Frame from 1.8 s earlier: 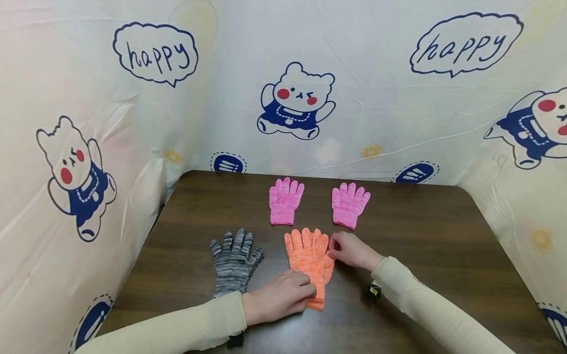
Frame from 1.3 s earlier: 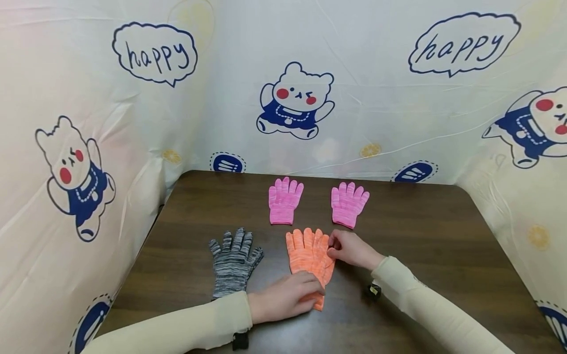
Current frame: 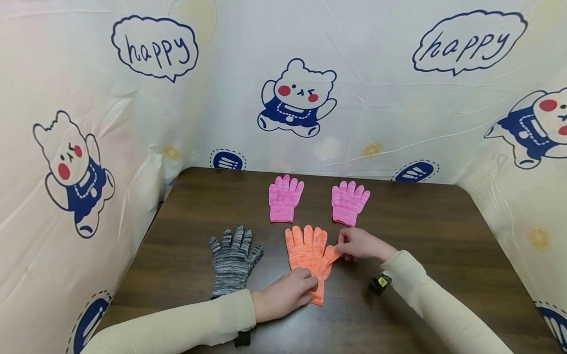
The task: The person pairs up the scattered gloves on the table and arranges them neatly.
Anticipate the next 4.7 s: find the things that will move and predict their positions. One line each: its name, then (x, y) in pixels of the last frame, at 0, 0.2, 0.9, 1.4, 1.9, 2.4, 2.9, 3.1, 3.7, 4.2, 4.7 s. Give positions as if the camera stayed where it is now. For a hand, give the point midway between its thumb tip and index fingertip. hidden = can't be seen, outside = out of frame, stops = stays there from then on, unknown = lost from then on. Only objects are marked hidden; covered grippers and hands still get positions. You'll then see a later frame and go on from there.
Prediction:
right hand: (330, 250) (331, 249) (327, 244) (319, 238) (322, 239) (323, 248) (325, 249) (325, 248) (317, 237) (317, 235) (312, 228)

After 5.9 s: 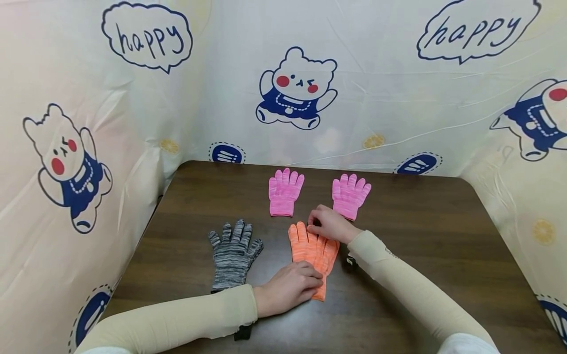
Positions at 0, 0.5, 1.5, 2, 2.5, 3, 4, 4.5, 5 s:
right hand: (301, 228) (303, 224) (294, 225) (284, 228) (279, 231) (280, 227) (280, 228) (277, 228) (287, 217)

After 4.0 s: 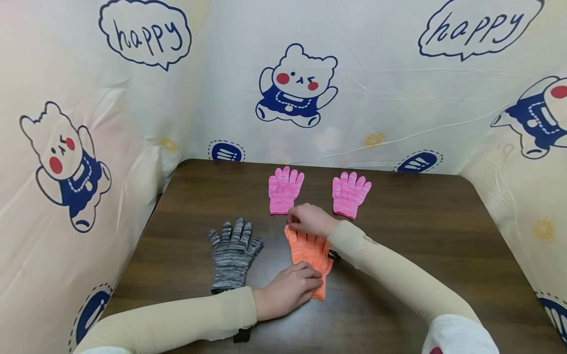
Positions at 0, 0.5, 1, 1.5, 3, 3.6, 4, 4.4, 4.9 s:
right hand: (281, 227) (277, 226) (287, 215) (314, 229) (325, 247) (323, 251) (323, 251) (327, 253) (328, 243)

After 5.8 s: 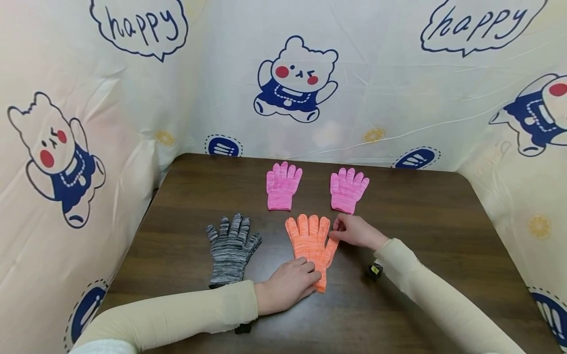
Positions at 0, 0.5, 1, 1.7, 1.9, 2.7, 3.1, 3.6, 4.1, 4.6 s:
right hand: (325, 233) (319, 221) (318, 223) (308, 217) (306, 219) (300, 216) (292, 218) (283, 221) (283, 218) (318, 221)

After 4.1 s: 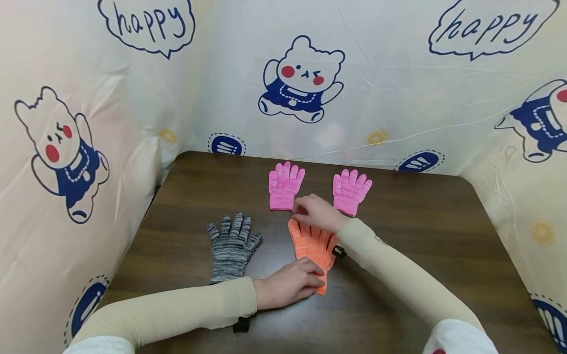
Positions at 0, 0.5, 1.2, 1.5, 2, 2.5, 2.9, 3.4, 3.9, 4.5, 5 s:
pair of orange knit gloves: (314, 250) (314, 250) (301, 255) (294, 256) (288, 256) stops
left hand: (313, 291) (313, 280) (300, 286) (291, 287) (285, 287) stops
right hand: (286, 218) (321, 222) (336, 236) (338, 237) (327, 233) (303, 211) (290, 198) (281, 186) (276, 184) stops

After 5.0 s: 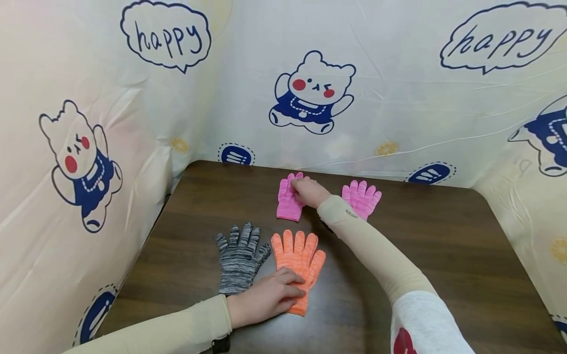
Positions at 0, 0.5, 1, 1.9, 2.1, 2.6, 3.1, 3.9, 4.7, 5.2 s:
pink knit glove: (291, 197) (293, 197) (295, 199) (314, 209) (322, 213) (340, 225) (354, 252) (354, 276) stops
right hand: (284, 195) (284, 197) (289, 200) (306, 206) (315, 210) (333, 222) (347, 249) (345, 278) (343, 279) (349, 274)

